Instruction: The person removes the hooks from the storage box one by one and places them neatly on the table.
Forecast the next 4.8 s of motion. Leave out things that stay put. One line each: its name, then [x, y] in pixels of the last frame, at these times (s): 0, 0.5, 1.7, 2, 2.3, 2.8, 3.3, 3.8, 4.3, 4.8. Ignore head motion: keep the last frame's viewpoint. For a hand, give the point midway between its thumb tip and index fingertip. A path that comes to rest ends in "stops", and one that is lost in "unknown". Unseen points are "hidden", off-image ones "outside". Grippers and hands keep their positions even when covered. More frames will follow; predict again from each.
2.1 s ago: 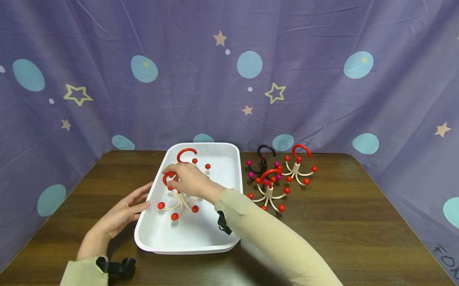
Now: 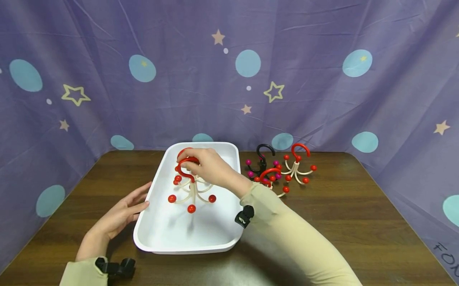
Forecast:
cream multi-prong hook with red hanger and ball tips: [193, 185] [202, 177] [251, 160] [264, 160] [277, 158] [297, 161] [304, 168] [308, 176] [309, 183] [309, 188]
right hand: [175, 164] [184, 154] [240, 131] [254, 130] [270, 129] [292, 133] [297, 143] [300, 152] [300, 161] [300, 165]

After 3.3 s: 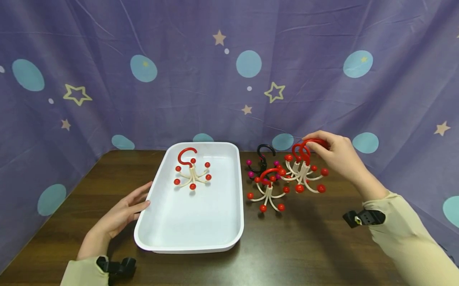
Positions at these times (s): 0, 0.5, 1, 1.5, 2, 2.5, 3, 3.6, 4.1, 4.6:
cream multi-prong hook with red hanger and ball tips: [304, 168] [309, 177] [309, 184] [310, 188] stops
right hand: [298, 143] [301, 152] [300, 161] [301, 166] [304, 168] [305, 167] [295, 159] [259, 152] [233, 151] [215, 149]

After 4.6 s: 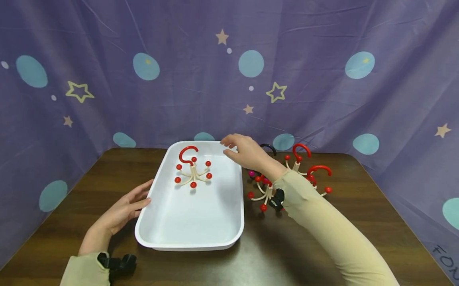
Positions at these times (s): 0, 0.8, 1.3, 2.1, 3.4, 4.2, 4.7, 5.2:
cream multi-prong hook with red hanger and ball tips: [193, 169] [193, 169] [193, 169] [193, 170] [194, 186] [211, 189] [224, 190] [242, 196]
right hand: [217, 148] [190, 151] [182, 151] [180, 155] [182, 165] [200, 164] [216, 163] [239, 168]

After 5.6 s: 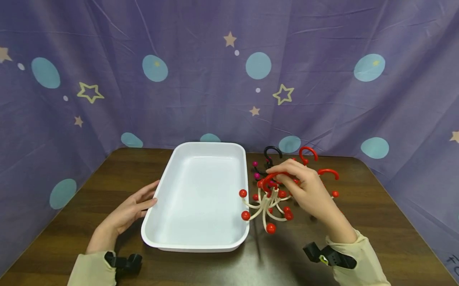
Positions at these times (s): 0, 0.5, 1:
cream multi-prong hook with red hanger and ball tips: [266, 202] [280, 212] [280, 216]
right hand: [266, 176] [280, 188] [277, 195]

